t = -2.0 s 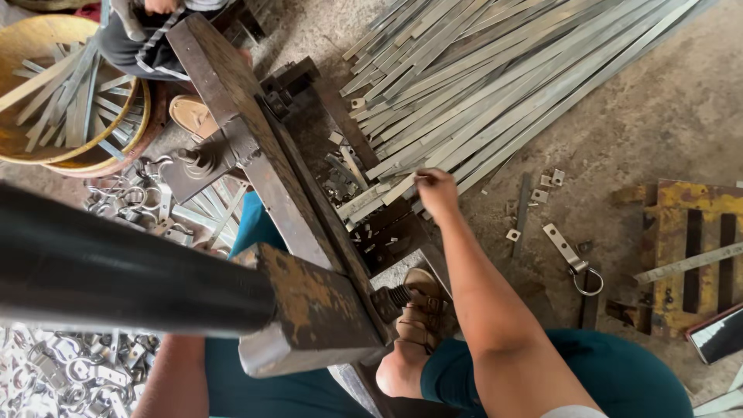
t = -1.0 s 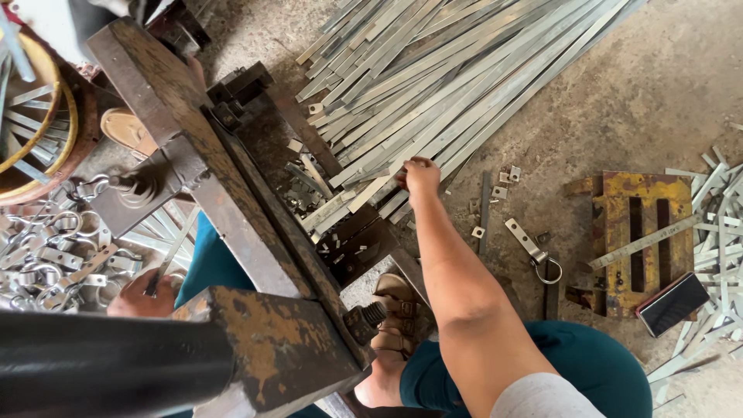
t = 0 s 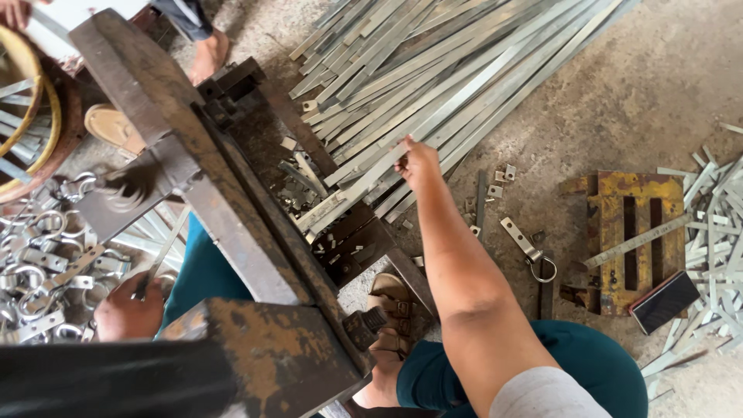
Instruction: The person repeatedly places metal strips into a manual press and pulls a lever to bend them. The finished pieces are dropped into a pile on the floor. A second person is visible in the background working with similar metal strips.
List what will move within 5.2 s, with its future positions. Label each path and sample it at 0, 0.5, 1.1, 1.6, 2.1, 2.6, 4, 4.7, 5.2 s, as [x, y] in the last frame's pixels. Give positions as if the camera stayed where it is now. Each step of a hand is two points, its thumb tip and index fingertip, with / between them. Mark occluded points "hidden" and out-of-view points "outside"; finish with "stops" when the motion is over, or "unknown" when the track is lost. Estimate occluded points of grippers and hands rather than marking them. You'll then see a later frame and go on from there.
long steel press lever with yellow base: [163, 377] [163, 377] [163, 377] [163, 377] [163, 377] [163, 377] hidden outside outside
short marked metal template strip: [164, 250] [73, 262] [53, 401] [145, 365] [152, 369] [159, 332] [123, 308] [94, 356] [111, 363]
long flat metal strip: [464, 99] [412, 137] [368, 175] [360, 189] [304, 247] [314, 218] [233, 295] [291, 415] outside
left hand: [156, 279]/[145, 275] [89, 310]/[75, 302] outside [106, 413]/[114, 387] [111, 413]/[121, 389] [114, 368]/[128, 347] [100, 332]/[104, 314] [90, 383]/[87, 362] [96, 399]/[103, 375]
right hand: [407, 135]/[396, 143] [319, 202]/[316, 205] [306, 215]/[300, 216] [302, 235]/[292, 236] [300, 243]/[287, 243] [299, 237]/[285, 238] outside outside outside

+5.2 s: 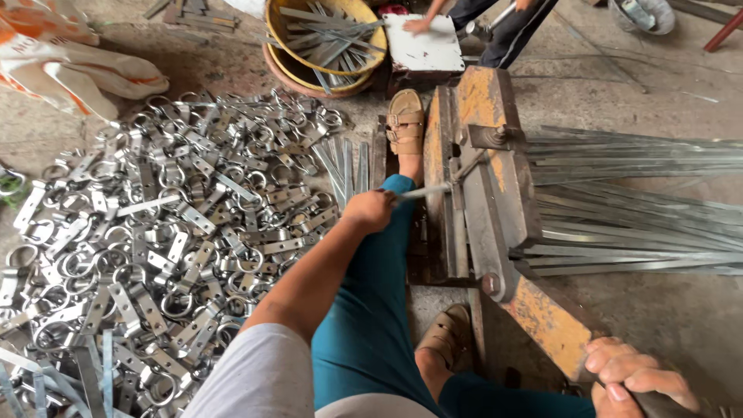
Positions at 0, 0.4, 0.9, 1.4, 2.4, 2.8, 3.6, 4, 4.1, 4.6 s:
long steel press lever with yellow base: [633, 383] [691, 312] [683, 136] [661, 139] [661, 139] [661, 139] [661, 139] [661, 139] [661, 139] [692, 135]
short marked metal template strip: [416, 194] [364, 137] [414, 167] [420, 167] [449, 164] [452, 217] [443, 193] [442, 178] [442, 176] [436, 179]
long flat metal strip: [604, 244] [604, 244] hidden hidden [614, 229] [627, 226] [621, 218] [576, 202] [576, 202] [567, 206]
left hand: [395, 204]/[395, 198] [361, 156]/[362, 159] [397, 182]/[395, 177] [401, 187]/[401, 177] [413, 169]/[421, 161] [431, 219]/[433, 209] [429, 193]/[428, 191] [426, 176]/[425, 174] [425, 174]/[425, 172] [418, 177]/[418, 174]
right hand: [619, 377]/[636, 378] [653, 296]/[663, 299] [620, 155]/[635, 154] [615, 198]/[604, 199] [518, 215]/[506, 213] [521, 214]/[507, 211] [519, 208]/[503, 206] [545, 185]/[525, 182] [577, 171]/[555, 165] [614, 176]/[636, 160]

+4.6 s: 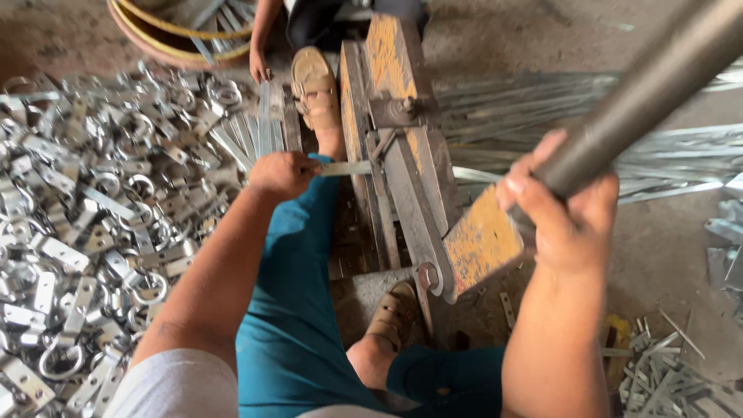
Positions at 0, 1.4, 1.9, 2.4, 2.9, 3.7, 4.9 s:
long steel press lever with yellow base: [609, 128] [632, 165] [586, 126] [574, 106] stops
short marked metal template strip: [339, 170] [232, 157] [311, 166] [314, 156] [313, 143] hidden [359, 212]
long flat metal strip: [488, 178] hidden hidden [514, 197] [519, 190] [525, 193] [529, 188]
left hand: [316, 171]/[316, 166] [261, 162]/[265, 167] [294, 191]/[294, 178] [295, 182]/[292, 172] [295, 167]/[290, 163] [232, 76]/[224, 78] [330, 220]/[329, 212]
right hand: [520, 183]/[545, 159] [535, 204]/[552, 202] [585, 163]/[561, 131] [484, 193]/[467, 192] [451, 184]/[433, 185] [438, 201]/[418, 196] [446, 204]/[429, 198]

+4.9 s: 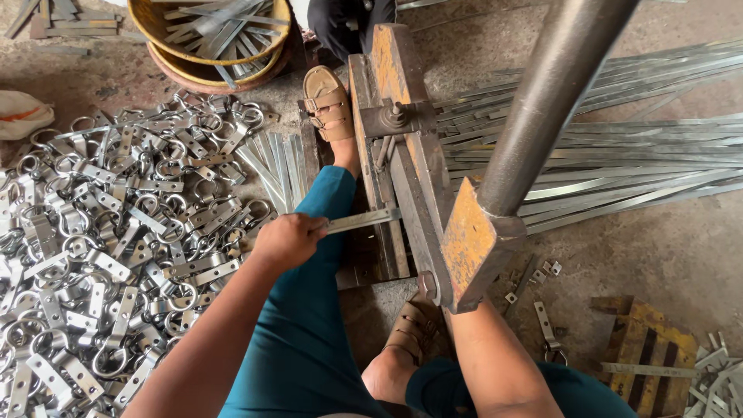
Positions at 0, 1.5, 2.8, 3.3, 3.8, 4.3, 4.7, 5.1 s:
long steel press lever with yellow base: [540, 116] [549, 105] outside [539, 130] [549, 105] stops
short marked metal template strip: [354, 221] [332, 175] [262, 157] [323, 179] [325, 166] [323, 158] [320, 151] [348, 206]
long flat metal strip: [557, 186] [513, 177] [583, 198] [583, 198] [583, 198] [546, 190] [531, 192] [529, 199]
left hand: [324, 229]/[325, 221] [312, 178]/[314, 174] [260, 185]/[262, 185] [300, 205]/[301, 199] [307, 197]/[302, 183] [308, 177]/[297, 170] [301, 182]/[292, 176] [312, 217]/[313, 209]
right hand: [447, 208]/[431, 202] [479, 183]/[499, 160] [542, 384]/[548, 375] [460, 175]/[485, 186] [551, 165]/[524, 141] [484, 184]/[473, 197] [460, 190]/[451, 195] [434, 205]/[427, 207]

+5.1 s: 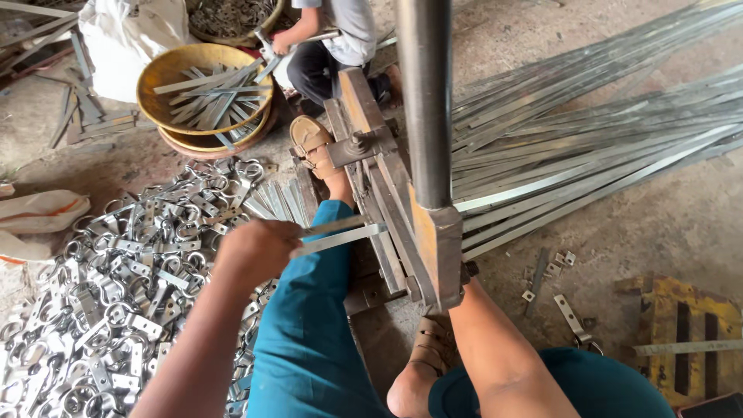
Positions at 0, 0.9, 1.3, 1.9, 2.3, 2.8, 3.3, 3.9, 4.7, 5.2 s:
long steel press lever with yellow base: [430, 122] [430, 122] [430, 122] [454, 119] outside outside outside [407, 112] [424, 82] [424, 82]
short marked metal template strip: [327, 228] [335, 214] [333, 205] [334, 209] [328, 220] [315, 233] [275, 244] [275, 210] [311, 194] [303, 211]
long flat metal strip: [511, 192] [515, 174] [538, 158] [552, 185] hidden hidden hidden hidden [545, 198] [531, 186]
left hand: [295, 243]/[298, 236] [314, 225]/[313, 217] [313, 212]/[313, 208] [314, 218]/[311, 209] [307, 228]/[313, 224] [300, 244]/[300, 241] [265, 266]/[269, 264] [268, 234]/[270, 234] [307, 220]/[303, 222] [311, 210]/[303, 202]
right hand: [418, 214]/[414, 218] [437, 209]/[432, 209] [470, 152]/[453, 135] [409, 202]/[421, 183] [470, 339]/[495, 332] [472, 380]/[491, 384] [492, 400]/[500, 397] [372, 173]/[394, 174] [490, 194]/[488, 209] [477, 192]/[471, 201]

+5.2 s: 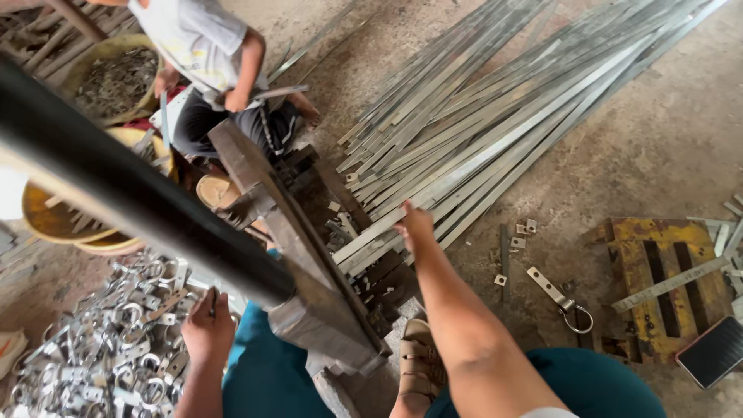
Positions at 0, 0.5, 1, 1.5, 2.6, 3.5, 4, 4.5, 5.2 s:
long steel press lever with yellow base: [145, 203] [145, 203] [145, 203] [145, 203] [219, 176] outside [233, 174] [205, 176] [205, 176]
short marked metal template strip: [215, 298] [233, 313] [259, 330] [250, 300] [243, 282] [214, 317] [120, 324] [215, 297] [220, 283]
long flat metal strip: [453, 183] [431, 201] [437, 193] [449, 166] [392, 189] [509, 184] [509, 184] [509, 184] [490, 161]
left hand: [223, 295]/[214, 287] [186, 360]/[200, 340] [230, 364]/[232, 343] [225, 320]/[229, 310] [220, 301]/[222, 291] [206, 343]/[213, 334] [135, 345]/[142, 336] [208, 336]/[207, 327] [226, 315]/[216, 306]
right hand: [408, 201]/[408, 210] [342, 262]/[335, 265] [353, 248]/[346, 244] [319, 249]/[312, 251] [175, 300]/[181, 275] outside [155, 325]/[172, 310] [368, 187]/[354, 149] [407, 197]/[411, 205]

